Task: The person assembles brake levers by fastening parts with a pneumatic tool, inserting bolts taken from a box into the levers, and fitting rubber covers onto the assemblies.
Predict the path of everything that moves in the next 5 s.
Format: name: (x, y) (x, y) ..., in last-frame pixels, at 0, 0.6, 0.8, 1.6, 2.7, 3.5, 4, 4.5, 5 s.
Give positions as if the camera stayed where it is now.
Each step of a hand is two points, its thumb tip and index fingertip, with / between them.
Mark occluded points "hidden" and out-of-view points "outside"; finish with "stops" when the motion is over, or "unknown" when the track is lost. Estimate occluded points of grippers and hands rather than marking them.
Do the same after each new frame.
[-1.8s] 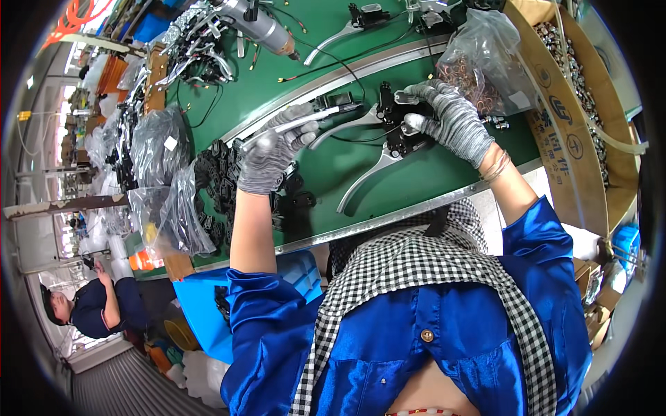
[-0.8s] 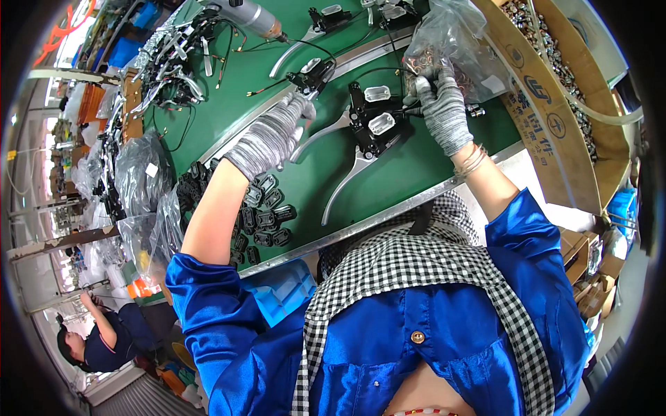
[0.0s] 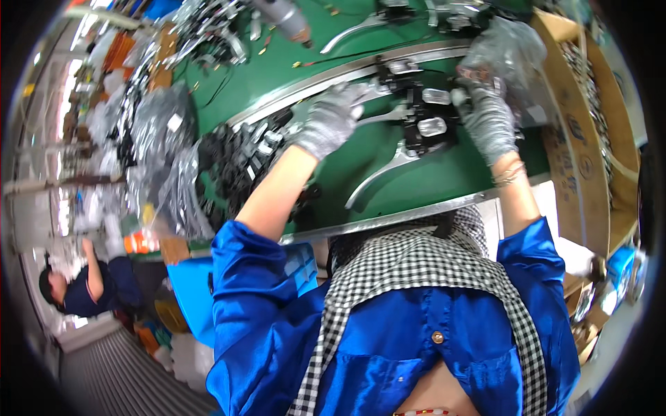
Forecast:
black reservoir cover with rubber seal: hidden hidden hidden (321, 132) (429, 116) (430, 118) (402, 67) (400, 77) (402, 75)
left hand: (358, 105)/(362, 88) (311, 206)/(278, 183) (316, 206)/(280, 188) (304, 157)/(304, 142) (400, 114)/(405, 99) (409, 129)/(406, 106) (380, 89)/(369, 72) (380, 95)/(372, 79) (368, 133)/(355, 119)
right hand: (459, 91)/(464, 80) (317, 122)/(316, 107) (304, 126)/(301, 110) (338, 113)/(327, 109) (440, 135)/(437, 118) (440, 113)/(430, 103) (401, 58)/(404, 54) (402, 66)/(404, 60) (324, 89)/(319, 80)

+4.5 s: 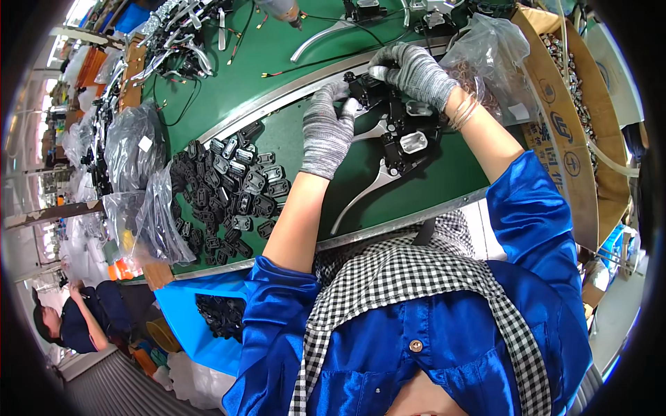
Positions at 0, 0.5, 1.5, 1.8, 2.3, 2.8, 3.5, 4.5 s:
black reservoir cover with rubber seal: hidden hidden hidden (250, 137) (299, 112) (333, 117) (356, 109) (376, 141)
left hand: (351, 103)/(341, 86) (340, 145)/(326, 131) (232, 167)/(221, 161) (226, 173)/(216, 167) (285, 153)/(262, 149) (284, 146)/(269, 136) (352, 117)/(343, 99) (382, 147)/(376, 122)
right hand: (373, 71)/(374, 65) (292, 103)/(287, 93) (258, 163)/(247, 144) (253, 140)/(248, 136) (300, 106)/(300, 97) (343, 106)/(331, 98) (371, 115)/(363, 103) (421, 121)/(421, 108)

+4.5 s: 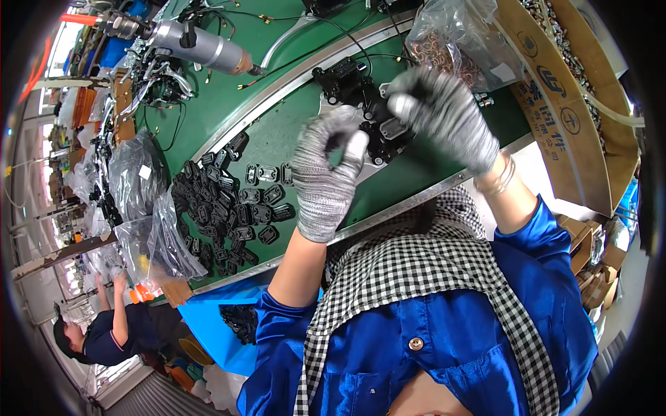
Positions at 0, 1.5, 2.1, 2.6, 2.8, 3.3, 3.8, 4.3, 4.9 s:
black reservoir cover with rubber seal: (352, 133) hidden hidden hidden hidden hidden hidden (317, 129) (373, 135)
black reservoir cover with rubber seal: hidden (272, 160) (274, 142) (277, 154) (279, 155) (284, 158) (295, 146) (318, 127) (359, 131)
left hand: (359, 137)/(347, 114) (226, 206)/(217, 207) (219, 190)/(206, 191) (217, 181)/(209, 183) (226, 192)/(212, 184) (217, 190)/(207, 182) (203, 185)/(202, 177) (310, 138)/(299, 119) (350, 138)/(353, 117)
right hand: (392, 104)/(392, 90) (281, 166)/(274, 151) (276, 142)/(268, 133) (282, 153)/(269, 144) (287, 151)/(272, 143) (291, 148)/(277, 142) (302, 138)/(296, 130) (324, 118)/(315, 116) (386, 157)/(381, 123)

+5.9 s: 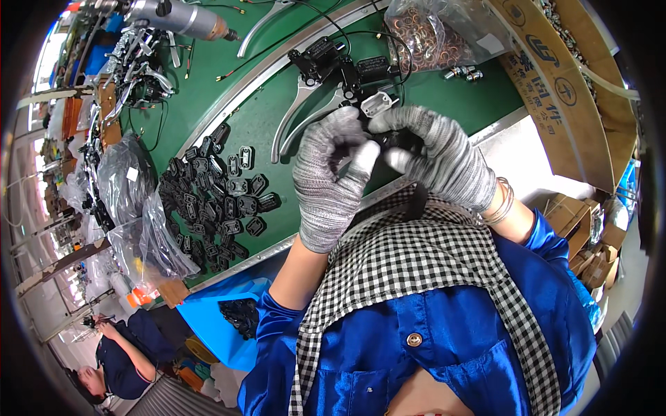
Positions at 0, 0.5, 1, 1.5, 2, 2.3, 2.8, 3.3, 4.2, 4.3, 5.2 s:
brake lever with silver handle and black body: (373, 125) (365, 130) (371, 130) (374, 124) (373, 121) (373, 124) (381, 116) (376, 112) (373, 116) (371, 116) (386, 115)
black reservoir cover with rubber seal: (383, 138) (372, 113) (373, 113) (377, 110) (383, 106) (381, 107) (396, 97) (394, 97) (392, 101) (388, 102) (400, 104)
yellow pneumatic screwdriver with screw feeder: hidden hidden hidden hidden hidden hidden outside outside (372, 23) (373, 27) (385, 22)
left hand: (370, 147)/(348, 115) (383, 131)/(346, 93) (392, 127)/(364, 96) (388, 121)/(367, 93) (390, 118)/(368, 93) (393, 117)/(368, 94) (393, 110)/(369, 89) (394, 113)/(367, 88) (385, 107)/(360, 87) (385, 107)/(361, 86) (400, 108)/(371, 86)
right hand: (390, 149)/(388, 120) (376, 95)/(380, 83) (385, 101)/(391, 88) (386, 100)/(389, 91) (405, 90)/(397, 82) (395, 93)/(391, 88) unknown

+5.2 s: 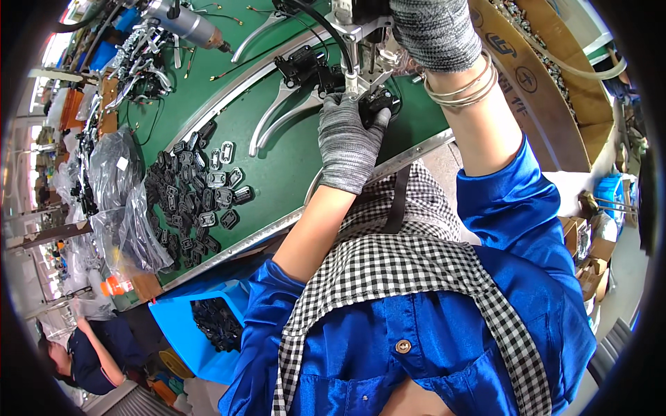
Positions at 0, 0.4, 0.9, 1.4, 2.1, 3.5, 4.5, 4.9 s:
brake lever with silver handle and black body: (323, 89) (323, 89) (323, 89) (329, 83) (333, 107) (335, 109) stops
brake lever with silver handle and black body: (367, 116) (368, 118) (364, 119) (395, 120) stops
black reservoir cover with rubber seal: (302, 56) (302, 56) (302, 56) (302, 56) (302, 56) hidden hidden (314, 64)
black reservoir cover with rubber seal: hidden hidden hidden (340, 72) (344, 93) (349, 93) (362, 84) (362, 84)
black reservoir cover with rubber seal: (379, 101) (380, 101) (375, 105) (403, 89) (403, 89) (403, 89) (403, 89) hidden
yellow pneumatic screwdriver with screw feeder: (366, 21) (360, 34) (357, 37) outside (318, 13) (300, 28) outside outside
left hand: (384, 113)/(357, 91) (383, 112)/(355, 94) (385, 113)/(346, 83) (349, 81)/(314, 56) (356, 100)/(325, 86) (364, 106)/(335, 88) (346, 82)/(300, 59) (329, 75)/(304, 66)

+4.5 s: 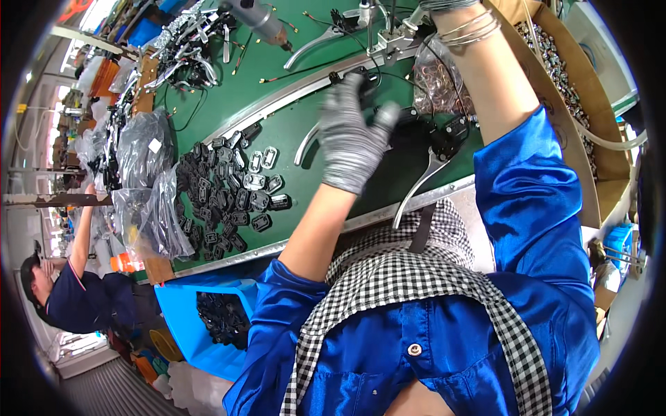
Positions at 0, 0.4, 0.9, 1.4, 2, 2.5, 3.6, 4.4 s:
brake lever with silver handle and black body: (335, 96) (352, 103) (355, 108) (355, 106) (355, 107) (355, 107) (347, 114) (340, 133)
brake lever with silver handle and black body: (396, 130) (396, 130) (396, 130) (396, 130) (396, 130) (396, 130) (388, 125) (382, 138)
brake lever with silver handle and black body: (439, 154) (439, 154) (439, 154) (439, 154) (439, 154) (439, 154) (436, 155) (418, 163)
black reservoir cover with rubber seal: hidden (369, 93) (370, 96) (371, 95) (369, 93) (368, 92) (351, 89) (348, 103)
black reservoir cover with rubber seal: (407, 115) (407, 115) (407, 115) (407, 115) (407, 115) (407, 115) (394, 102) (370, 99)
black reservoir cover with rubber seal: (456, 129) hidden hidden hidden hidden hidden (452, 132) (420, 137)
yellow pneumatic screwdriver with screw feeder: (390, 19) (356, 13) (357, 24) (361, 18) (339, 31) (342, 37) hidden (409, 15)
left hand: (392, 112)/(354, 83) (376, 101)/(354, 88) (381, 103)/(358, 85) (380, 104)/(357, 90) (386, 104)/(355, 81) (386, 100)/(366, 75) (361, 165)/(352, 159) (376, 197)/(371, 176)
right hand: outside outside outside outside outside outside (433, 145)/(437, 118) (387, 160)/(398, 129)

